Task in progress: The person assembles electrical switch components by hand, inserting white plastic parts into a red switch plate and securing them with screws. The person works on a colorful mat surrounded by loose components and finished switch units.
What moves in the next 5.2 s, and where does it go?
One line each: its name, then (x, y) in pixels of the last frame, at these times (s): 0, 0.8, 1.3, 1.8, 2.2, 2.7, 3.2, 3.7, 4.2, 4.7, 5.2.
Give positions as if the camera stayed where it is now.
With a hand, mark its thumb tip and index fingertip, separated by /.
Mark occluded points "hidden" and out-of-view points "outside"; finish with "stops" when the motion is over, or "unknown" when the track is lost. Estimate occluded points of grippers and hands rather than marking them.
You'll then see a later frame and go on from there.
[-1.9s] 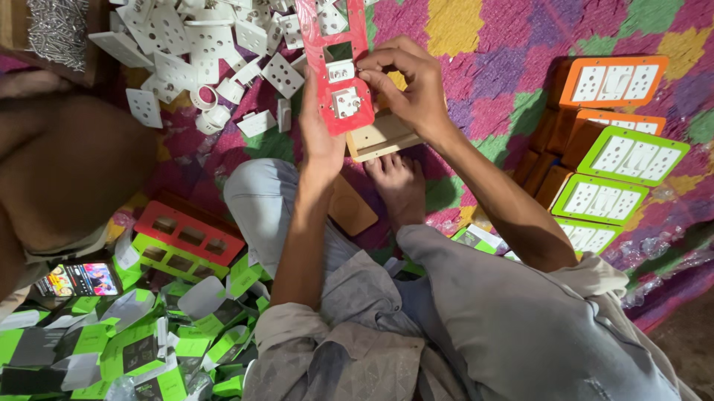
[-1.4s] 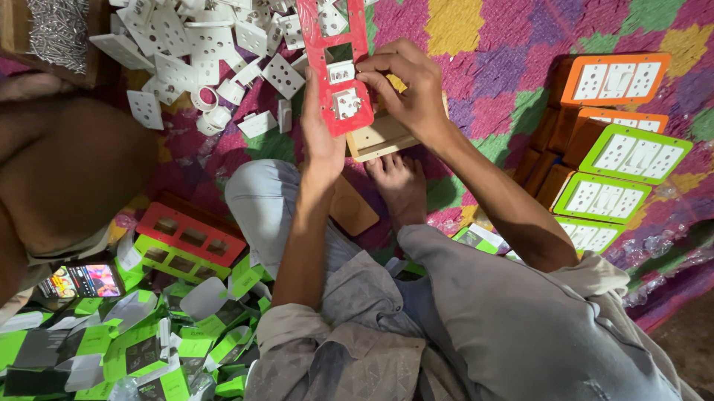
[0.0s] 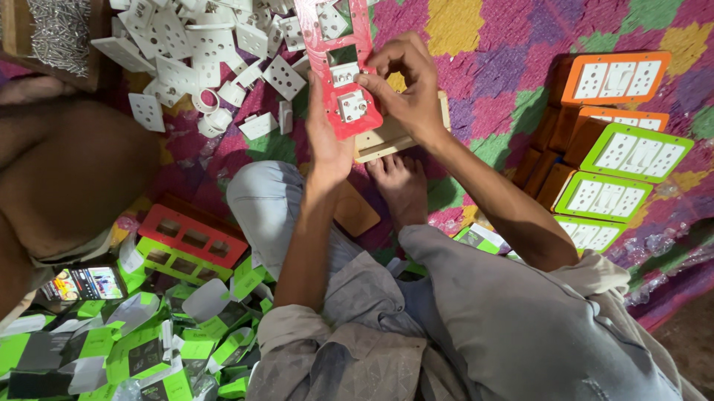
red switch plate with white socket and switch: (341, 65) (328, 51) (316, 55) (314, 55) (316, 59) (326, 52) (327, 52) (326, 49) (331, 48) (372, 51) (352, 65)
left hand: (309, 82)/(340, 67) (303, 76)/(328, 60) (290, 76)/(317, 51) (286, 75)/(313, 51) (291, 78)/(319, 53) (299, 77)/(323, 55) (299, 77)/(323, 55) (297, 77)/(322, 54) (298, 71)/(325, 47) (377, 71)/(347, 48) (370, 86)/(346, 59)
right hand: (361, 78)/(373, 68) (359, 110)/(363, 83) (345, 117)/(347, 79) (343, 114)/(347, 68) (346, 112)/(346, 73) (354, 109)/(360, 63) (353, 109)/(360, 66) (353, 108)/(360, 61) (355, 111)/(361, 57) (386, 104)/(387, 57) (377, 115)/(370, 73)

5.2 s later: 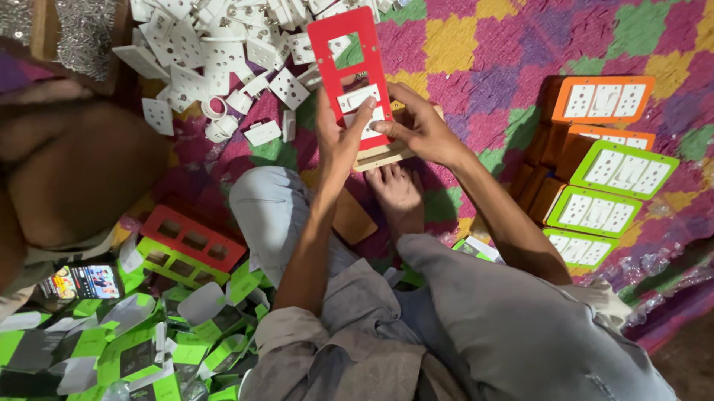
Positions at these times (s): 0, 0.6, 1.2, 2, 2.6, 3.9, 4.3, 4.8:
red switch plate with white socket and switch: (354, 80) (246, 73) (277, 69) (302, 66) (332, 71) (371, 104) (370, 86) (264, 79)
left hand: (371, 99)/(348, 74) (259, 88)/(240, 74) (293, 81)/(278, 69) (322, 83)/(306, 70) (348, 94)/(333, 75) (387, 138)/(382, 89) (379, 128)/(338, 85) (237, 103)/(269, 64)
right hand: (376, 127)/(370, 88) (380, 100)/(376, 89) (337, 118)/(334, 96) (383, 84)/(380, 79) (363, 87)/(366, 86) (412, 82)/(409, 78) (427, 42)/(418, 56) (399, 109)/(397, 96)

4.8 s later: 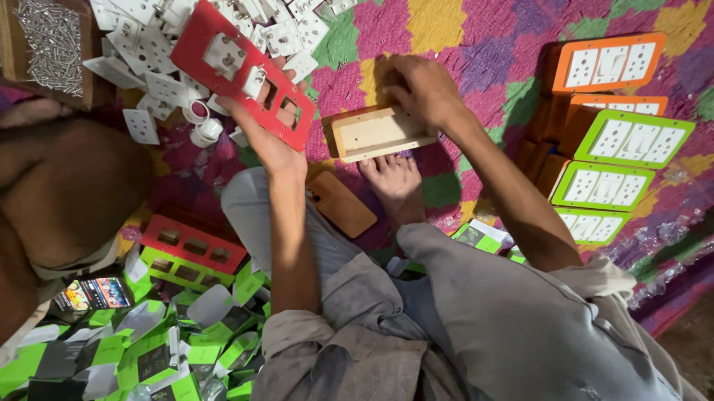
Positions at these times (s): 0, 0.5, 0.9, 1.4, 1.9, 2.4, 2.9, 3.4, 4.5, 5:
red switch plate with white socket and switch: (245, 76) (279, 75) (298, 76) (315, 78) (316, 79) stops
left hand: (219, 104)/(249, 59) (242, 95)/(281, 55) (260, 89)/(308, 61) (275, 88)/(323, 73) (273, 87)/(326, 80) (278, 88)/(325, 71) (276, 84)/(322, 78) (276, 83)/(322, 75) (281, 88)/(326, 76) (282, 88)/(327, 81)
right hand: (390, 93)/(387, 79) (365, 89)/(362, 80) (365, 69)/(364, 61) (344, 75)/(338, 64) (343, 77)/(338, 66) (341, 79)/(338, 71) (342, 79)/(339, 70) stops

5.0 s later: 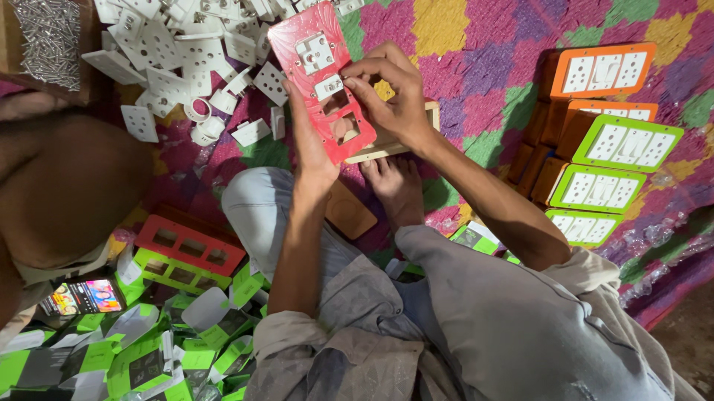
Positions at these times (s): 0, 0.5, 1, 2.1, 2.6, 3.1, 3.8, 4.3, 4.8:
red switch plate with white socket and switch: (324, 82) (324, 82) (327, 82) (318, 84) (316, 82) (313, 81) (311, 81) (283, 85) (292, 84)
left hand: (285, 88)/(330, 82) (286, 86)/(327, 91) (287, 89)/(342, 80) (276, 84)/(325, 78) (273, 89)/(323, 75) (270, 88)/(322, 69) (267, 89)/(315, 69) (268, 81)/(301, 62) (259, 87)/(303, 77)
right hand: (350, 83)/(349, 72) (350, 83)/(350, 72) (350, 84)/(354, 72) (349, 116)/(351, 97) (356, 118)/(351, 81) (348, 119)/(351, 96) (346, 122)/(347, 83) (322, 130)/(318, 81) (331, 123)/(340, 91)

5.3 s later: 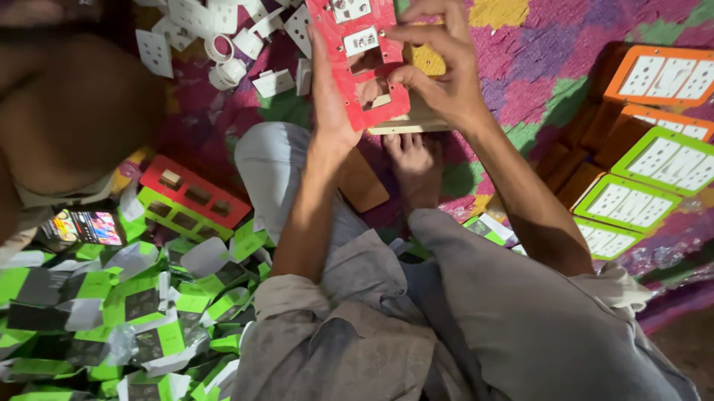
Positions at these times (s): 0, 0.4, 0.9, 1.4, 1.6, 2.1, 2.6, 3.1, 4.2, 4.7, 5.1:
red switch plate with white socket and switch: (361, 47) (368, 43) (377, 39) (370, 35) (372, 20) (417, 31) (411, 34) (405, 79) (432, 97) (422, 98) (421, 97)
left hand: (308, 36)/(376, 25) (316, 33)/(383, 23) (326, 31)/(387, 20) (319, 35)/(382, 26) (358, 37)/outside (376, 42)/(384, 17) (378, 48)/(381, 27) (391, 71)/(370, 29) (430, 93)/(412, 83) (420, 92)/(403, 85) (418, 93)/(399, 85)
right hand: (381, 79)/(390, 32) (390, 77)/(410, 37) (387, 79)/(397, 26) (389, 80)/(430, 28) (388, 110)/(401, 40) (413, 79)/(416, 40) (417, 81)/(418, 42) (440, 76)/(440, 53) outside outside (401, 125)/(400, 105)

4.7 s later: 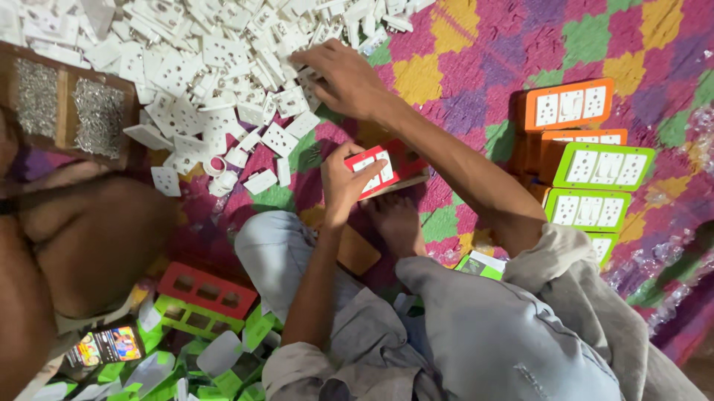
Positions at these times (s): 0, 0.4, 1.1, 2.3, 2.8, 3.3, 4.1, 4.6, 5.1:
red switch plate with white socket and switch: (385, 166) (385, 166) (387, 165) (387, 165) (386, 166) (379, 157) (376, 155) (379, 162) (373, 155)
left hand: (382, 162)/(367, 160) (380, 163)/(364, 160) (384, 164)/(367, 163) (381, 163)/(366, 160) (379, 162)/(365, 160) (372, 156)/(355, 154) (386, 178)/(360, 132) (385, 193)/(361, 144) (365, 188)/(354, 137)
right hand: (304, 83)/(284, 54) (375, 192)/(370, 176) (378, 217)/(372, 203) (382, 93)/(376, 79) outside unknown

